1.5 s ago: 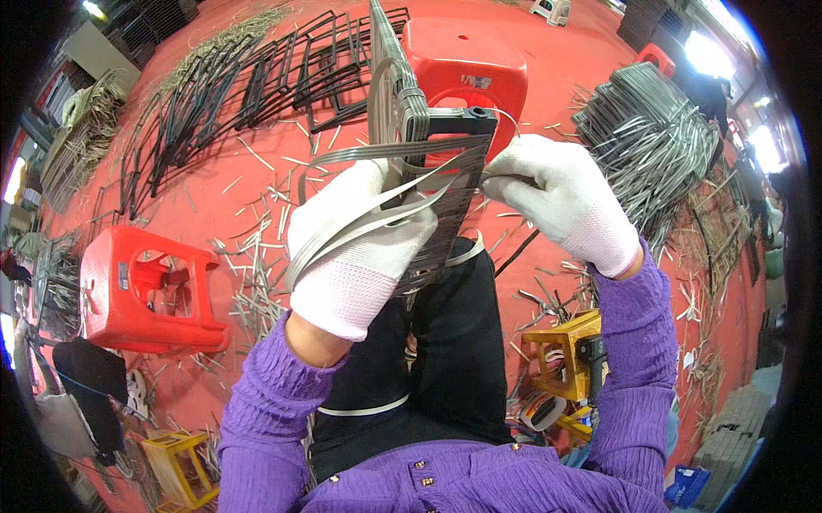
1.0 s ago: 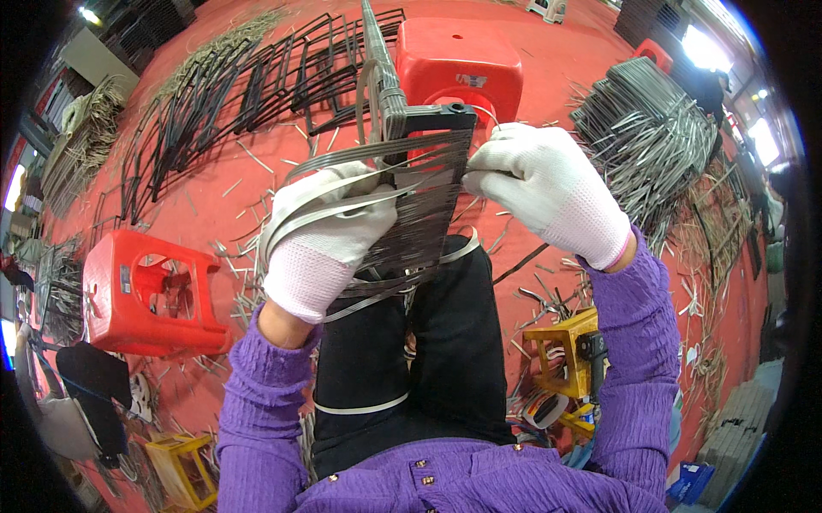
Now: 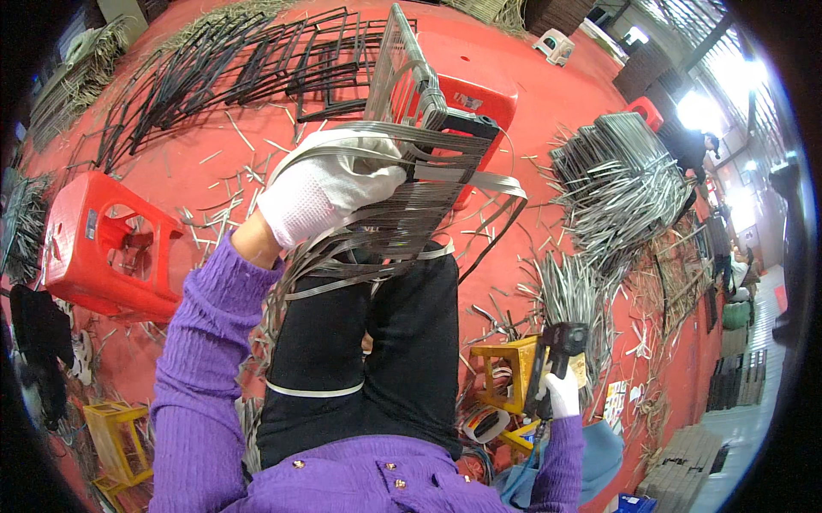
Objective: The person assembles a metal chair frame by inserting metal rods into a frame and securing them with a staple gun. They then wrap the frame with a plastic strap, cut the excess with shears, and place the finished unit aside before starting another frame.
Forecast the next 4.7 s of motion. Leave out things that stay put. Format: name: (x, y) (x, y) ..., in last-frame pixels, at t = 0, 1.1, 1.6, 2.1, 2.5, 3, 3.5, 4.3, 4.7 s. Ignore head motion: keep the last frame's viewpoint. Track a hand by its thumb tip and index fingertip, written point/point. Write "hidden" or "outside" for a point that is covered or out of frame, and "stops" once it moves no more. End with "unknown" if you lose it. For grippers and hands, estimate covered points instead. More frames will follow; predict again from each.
metal chair frame with woven straps: (430, 154) (417, 140) (415, 136) (414, 139) (394, 144) (390, 156) (394, 160) (324, 149) (341, 153)
black staple gun: (555, 357) (456, 302) (480, 310) (470, 297) (537, 312) (552, 371) stops
left hand: (392, 180)/(391, 167) (389, 181)/(387, 162) (384, 167)/(399, 150) (377, 156)/(392, 154) (304, 202)/(314, 196) (341, 136)/(348, 95) (341, 76)/(347, 31) (205, 151)/(210, 100) (239, 174)/(243, 129)
right hand: (544, 378)/(546, 371) (465, 323)/(473, 253) (486, 308)/(484, 258) (475, 308)/(481, 248) (536, 344)/(534, 340) (541, 382)/(566, 367) (526, 364)/(555, 343) (412, 388)/(410, 390) (410, 359)/(409, 363)

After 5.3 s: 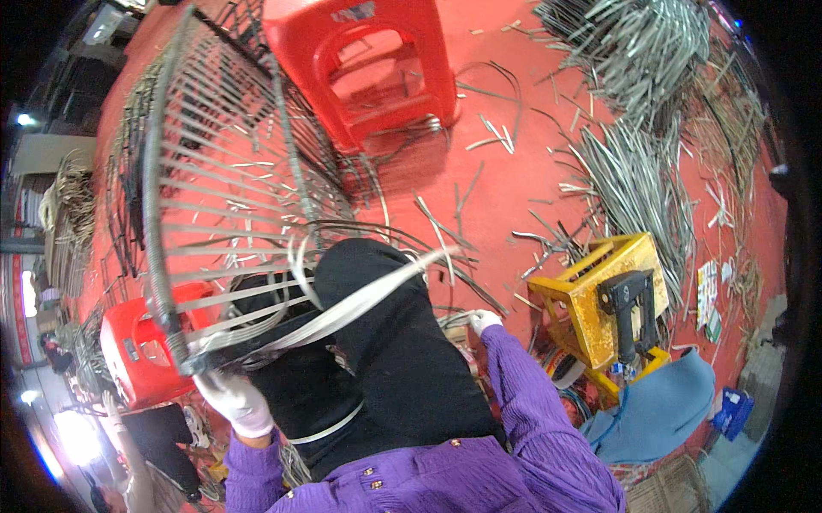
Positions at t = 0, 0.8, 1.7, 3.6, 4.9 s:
metal chair frame with woven straps: (231, 237) (236, 224) (217, 286) (219, 345) (225, 286)
black staple gun: (629, 308) (629, 308) (629, 308) (358, 418) (620, 314)
gray plastic strap: hidden (472, 254) (549, 264) (198, 264) (243, 317)
left hand: (206, 365)/(188, 343) (192, 377)/(211, 367) (250, 412)/(219, 380) (228, 323)/(220, 313) (262, 330)/(232, 324)
right hand: (470, 315)/(471, 315) (484, 257)/(486, 259) (535, 286)/(534, 275) (383, 405)/(369, 359) (603, 308)/(633, 283)

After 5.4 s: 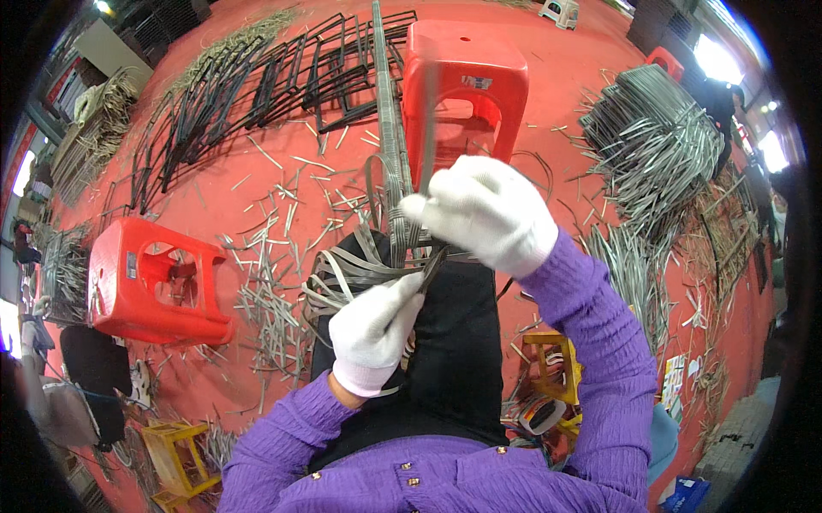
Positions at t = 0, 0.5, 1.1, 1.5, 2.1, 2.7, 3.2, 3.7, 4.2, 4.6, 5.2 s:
metal chair frame with woven straps: (396, 218) (401, 215) (401, 214) (406, 211) (404, 203) (400, 213) (398, 182) (400, 179) (402, 173) (399, 205) (388, 209)
gray plastic strap: (428, 160) (472, 199) (431, 205) (431, 220) (434, 227) (443, 296) (425, 235) (427, 201) (427, 236) (430, 243) (421, 245)
left hand: (416, 298)/(416, 281) (416, 287)/(413, 275) (414, 279)/(412, 266) (418, 275)/(407, 259) (414, 273)/(432, 258) (432, 329)/(455, 321) (417, 249)/(417, 227) (434, 248)/(434, 232) (418, 242)/(430, 216) (420, 245)/(442, 222) (424, 242)/(448, 223)
right hand: (439, 221)/(414, 202) (483, 243)/(473, 241) (441, 192)/(424, 177) (427, 204)/(418, 203) (431, 233)/(425, 238) (444, 310)/(426, 291) (442, 223)/(442, 216) (420, 218)/(423, 237) (421, 253)/(418, 238) (416, 256)/(428, 228) (420, 279)/(415, 265)

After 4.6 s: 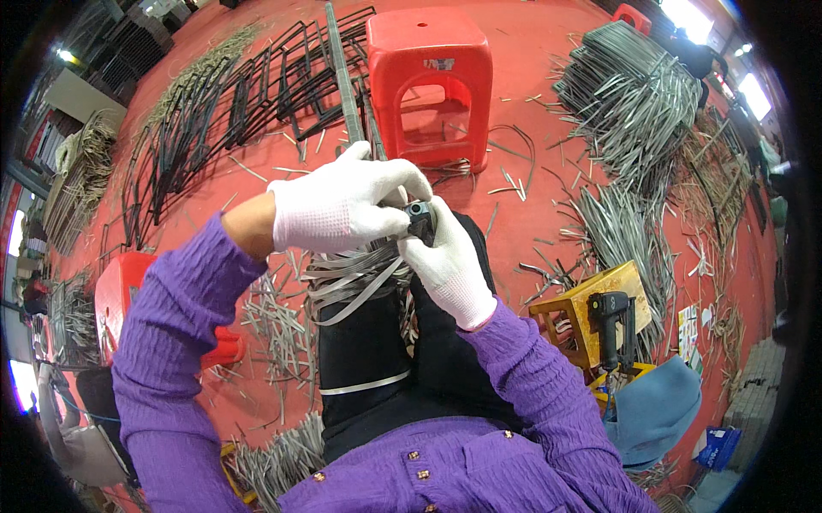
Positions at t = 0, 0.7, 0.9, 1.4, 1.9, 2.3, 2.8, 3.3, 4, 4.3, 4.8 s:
metal chair frame with woven straps: (372, 192) (362, 198) (365, 223) (366, 223) (362, 228) (373, 198) (362, 156) (367, 160) (381, 165) (376, 206) (382, 211)
gray plastic strap: (408, 224) (399, 227) (390, 229) (387, 220) (384, 220) (411, 199) (406, 204) (419, 215) (416, 206) (412, 209) (392, 216)
left hand: (397, 227)/(416, 202) (400, 223)/(423, 202) (392, 226)/(412, 217) (400, 208)/(423, 200) (408, 206)/(433, 193) (363, 192)/(363, 172) (415, 234)/(399, 213) (410, 232)/(410, 208) (411, 217)/(397, 202) (408, 218)/(414, 193) (388, 247)/(427, 211)
right hand: (398, 240)/(406, 211) (404, 261)/(396, 247) (414, 263)/(394, 249) (417, 257)/(396, 243) (418, 231)/(405, 220) (412, 173)/(406, 167) (426, 182)/(418, 179) (403, 207)/(393, 215) (404, 215)/(400, 209) (403, 234)/(425, 193) (511, 282)/(536, 256)

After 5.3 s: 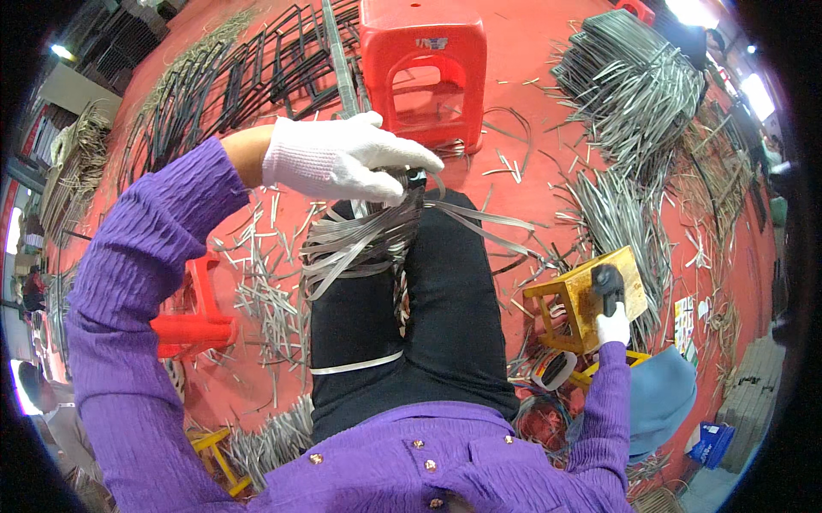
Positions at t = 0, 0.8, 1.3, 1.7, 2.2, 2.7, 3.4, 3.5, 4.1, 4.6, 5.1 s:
metal chair frame with woven straps: (372, 205) (369, 201) (364, 200) (371, 170) (361, 173) (369, 141) (326, 131) (330, 132) (345, 160) stops
black staple gun: (608, 289) (444, 312) (445, 308) (436, 304) (617, 275) (618, 302) stops
metal shears: (542, 259) (542, 259) (542, 259) (542, 259) (542, 259) (542, 259) (531, 281) (531, 276) (494, 199) (468, 190) (468, 188)
gray plastic strap: (401, 180) (402, 181) (400, 179) (385, 179) hidden hidden hidden hidden (356, 201) (363, 197) (372, 197)
left hand: (390, 192)/(429, 167) (394, 190)/(430, 158) (391, 192)/(430, 166) (320, 63)/(350, 50) (319, 201)/(321, 190) (295, 235)/(285, 229) (266, 263)/(258, 256) (275, 262)/(263, 254) (374, 227)/(344, 192) (381, 223)/(354, 185) (386, 226)/(360, 185)
right hand: (602, 318)/(609, 308) (437, 320)/(449, 264) (442, 314)/(452, 263) (444, 313)/(444, 266) (609, 293)/(626, 282) (503, 271)/(521, 266) (512, 284)/(526, 297) (511, 284)/(518, 289) (544, 232)/(512, 233) (508, 215)/(496, 211) (516, 204)/(502, 193)

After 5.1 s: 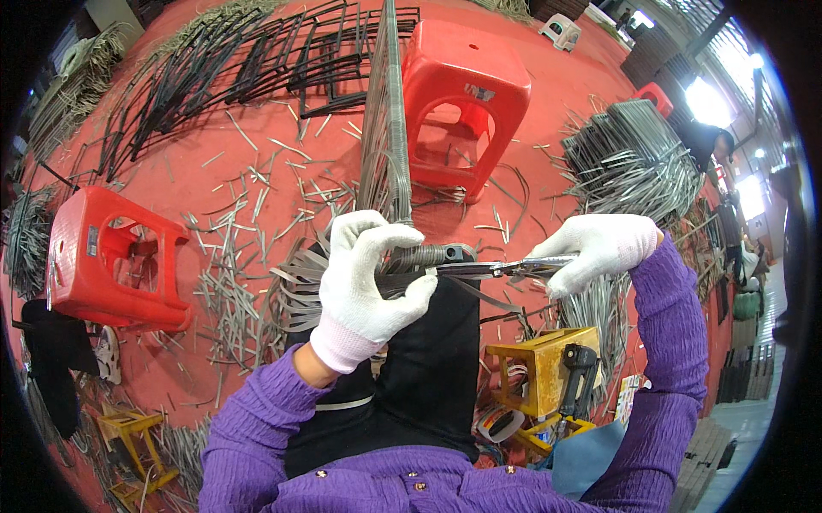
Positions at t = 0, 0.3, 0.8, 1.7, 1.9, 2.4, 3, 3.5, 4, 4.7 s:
metal chair frame with woven straps: (392, 205) (392, 207) (394, 208) (394, 201) (392, 202) (389, 199) (390, 201) (392, 199) (396, 203) (406, 178)
metal shears: (503, 268) (507, 268) (499, 265) (481, 228) (488, 226) (475, 230) (472, 222) (472, 222) (510, 203) hidden
gray plastic strap: (419, 256) (421, 255) (425, 254) (419, 253) (419, 254) (418, 255) (419, 255) (419, 256) (422, 255) (436, 252)
left hand: (416, 284)/(407, 239) (420, 281)/(412, 236) (412, 273)/(405, 229) (388, 218)/(390, 232) (383, 212)/(389, 220) (387, 210)/(391, 224) (364, 206)/(383, 214) (361, 204)/(379, 210) (301, 185)/(314, 173) (406, 250)/(428, 188)
right hand: (547, 298)/(524, 275) (549, 296)/(528, 273) (546, 289)/(528, 266) (514, 248)/(501, 194) (515, 255)/(505, 198) (519, 257)/(505, 200) (519, 250)/(503, 194) (513, 245)/(498, 187) (519, 243)/(522, 199) (441, 239)/(435, 221)

